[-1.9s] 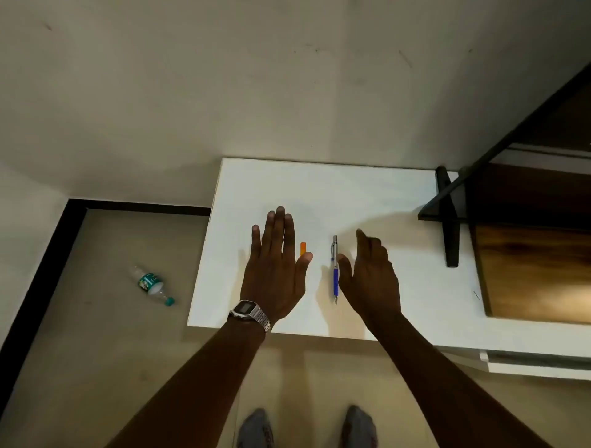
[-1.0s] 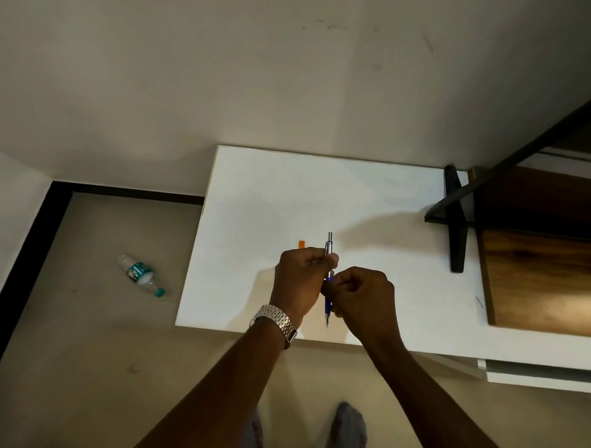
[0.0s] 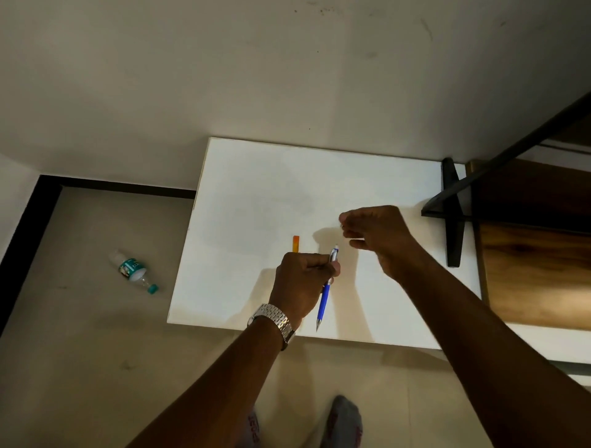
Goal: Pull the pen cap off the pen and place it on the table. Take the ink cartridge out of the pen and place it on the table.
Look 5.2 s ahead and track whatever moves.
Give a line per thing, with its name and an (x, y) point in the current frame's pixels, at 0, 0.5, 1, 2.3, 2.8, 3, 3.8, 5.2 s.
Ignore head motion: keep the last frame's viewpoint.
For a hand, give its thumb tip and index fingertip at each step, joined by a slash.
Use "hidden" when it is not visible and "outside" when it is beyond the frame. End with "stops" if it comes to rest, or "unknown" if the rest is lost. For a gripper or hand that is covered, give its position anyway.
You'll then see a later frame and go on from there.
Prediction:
blue and silver mechanical pencil: (327, 285) (330, 289) (336, 281) (341, 288) (336, 269) (335, 269) (326, 264) (326, 264)
small silver pencil cap: (343, 224) hidden hidden (375, 252) stops
tiny pencil eraser plug: (336, 248) (333, 252) (342, 246) hidden hidden hidden (380, 267) (380, 267)
yellow-orange lead case: (295, 248) (295, 248) (295, 248) (295, 248) (295, 248) (295, 248) (293, 254) (269, 290)
left hand: (332, 263)/(335, 265) (335, 272)/(331, 267) (341, 262)/(336, 261) (336, 273)/(338, 269) (335, 281)/(327, 273) (341, 280)/(332, 273) (266, 262)/(268, 261) (272, 281)/(276, 275)
right hand: (342, 223)/(339, 222) (376, 245)/(373, 247) (347, 237)/(350, 251) (339, 264)/(340, 274) (328, 248)/(331, 249) (327, 251)/(333, 252) (287, 265)/(298, 267) (296, 239)/(291, 244)

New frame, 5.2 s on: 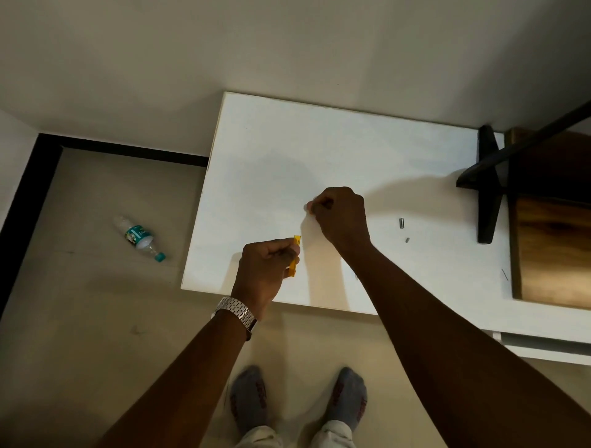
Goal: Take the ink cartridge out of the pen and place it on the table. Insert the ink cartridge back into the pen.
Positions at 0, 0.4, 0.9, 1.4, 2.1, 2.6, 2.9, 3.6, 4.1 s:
blue and silver mechanical pencil: (368, 227) (368, 227) (368, 227) (368, 227) (411, 229) (405, 238) (402, 238) (395, 233) (400, 231)
yellow-orange lead case: (294, 257) (293, 265) (303, 252) (311, 246) (322, 237) stops
small orange case cap: (310, 206) (328, 204) stops
thin pencil lead: hidden hidden hidden (396, 223) (419, 187) (408, 198) (405, 199) stops
left hand: (294, 249)/(297, 244) (299, 248)/(302, 247) (305, 243)/(306, 241) (355, 228)/(337, 227) (395, 236)/(392, 224) (386, 238)/(387, 222) (384, 237)/(383, 220) (380, 236)/(378, 217) (382, 235)/(382, 215)
right hand: (318, 206)/(313, 211) (306, 234)/(299, 240) (375, 217)/(376, 209) (407, 215)/(416, 197) (438, 168)/(435, 166) (421, 181)/(416, 182) (421, 185)/(415, 184) stops

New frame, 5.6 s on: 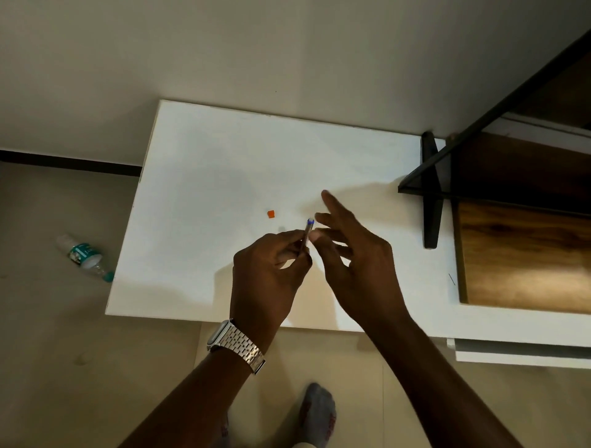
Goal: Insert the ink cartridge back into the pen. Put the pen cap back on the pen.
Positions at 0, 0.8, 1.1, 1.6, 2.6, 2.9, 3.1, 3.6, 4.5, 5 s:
blue and silver mechanical pencil: (304, 242) (300, 256) (300, 256) (299, 259) (305, 265) (302, 263) (304, 263) (306, 258) (309, 256) (313, 256)
small silver pencil cap: (349, 234) (349, 234) hidden hidden hidden hidden (336, 226) (322, 230) stops
left hand: (306, 252)/(303, 232) (302, 266)/(301, 251) (303, 268)/(301, 252) (300, 268)/(298, 248) (304, 276)/(301, 259) (304, 274)/(299, 256) (306, 273)/(299, 255) (309, 269)/(301, 250) (312, 270)/(305, 248) (316, 265)/(311, 245)
right hand: (319, 232)/(323, 196) (362, 251)/(358, 254) (346, 229)/(338, 223) (325, 230)/(312, 229) (348, 237)/(353, 234) (345, 237)/(350, 233) (338, 221)/(333, 222) (334, 226)/(323, 220) (332, 223)/(322, 218) (328, 232)/(320, 218)

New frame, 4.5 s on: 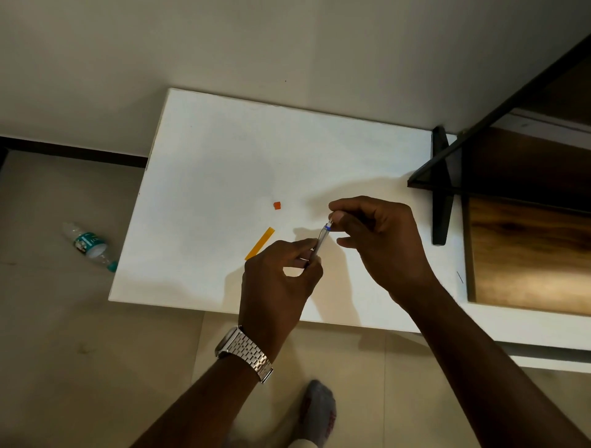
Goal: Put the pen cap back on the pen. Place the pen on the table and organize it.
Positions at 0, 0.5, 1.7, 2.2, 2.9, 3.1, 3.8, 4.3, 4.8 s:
blue and silver mechanical pencil: (317, 248) (321, 247) (325, 245) (319, 265) (319, 265) (319, 265) (319, 265) (319, 265) (325, 243)
small silver pencil cap: (331, 221) (333, 217) (329, 205) hidden hidden hidden hidden (323, 207) hidden
yellow-orange lead case: (260, 243) (260, 243) (260, 243) (255, 238) (253, 240) (254, 239) (263, 247) (265, 266) (266, 249)
small orange case cap: (277, 205) (277, 205) (277, 205) (272, 208) (266, 213) (265, 217) (276, 222) (278, 240) (272, 226)
left hand: (319, 262)/(312, 240) (323, 257)/(319, 237) (330, 241)/(315, 236) (268, 243)/(257, 230) (267, 239)/(265, 234) (266, 235)/(265, 230) (271, 239)/(273, 231) (275, 249)/(277, 242) (278, 242)/(270, 239)
right hand: (341, 215)/(331, 209) (336, 224)/(329, 209) (336, 220)/(333, 218) (278, 206)/(275, 196) (267, 218)/(263, 207) (269, 219)/(264, 209) (279, 222)/(275, 215) (283, 236)/(278, 230) (321, 212)/(316, 203)

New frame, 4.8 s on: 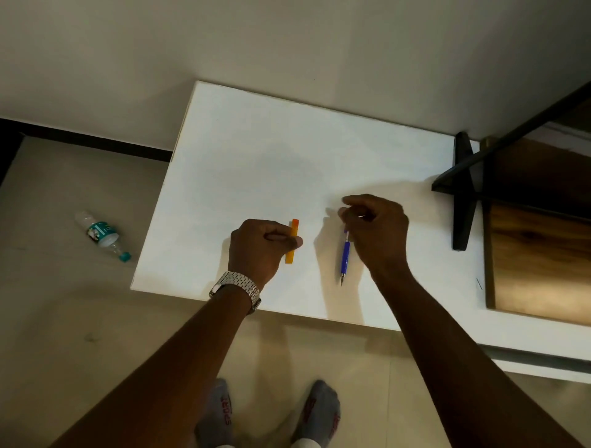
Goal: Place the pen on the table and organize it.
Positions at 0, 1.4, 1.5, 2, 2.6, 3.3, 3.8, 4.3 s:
blue and silver mechanical pencil: (347, 242) (358, 186) (357, 184) (353, 183) (349, 183) (346, 242) (339, 243) (339, 243)
small silver pencil cap: hidden (374, 129) (372, 128) (364, 129) (359, 129) (356, 202) (348, 209) (345, 208)
left hand: (302, 239)/(294, 236) (358, 207)/(356, 188) (359, 207)/(356, 186) (356, 203)/(354, 182) (351, 201)/(348, 182) (351, 253)/(344, 243) (345, 250)/(338, 250) (348, 252)/(334, 254)
right hand: (345, 211)/(342, 201) (360, 155)/(367, 119) (359, 153)/(366, 119) (354, 149)/(358, 122) (350, 149)/(355, 119) (343, 227)/(349, 220) (333, 229)/(346, 234) (332, 231)/(344, 236)

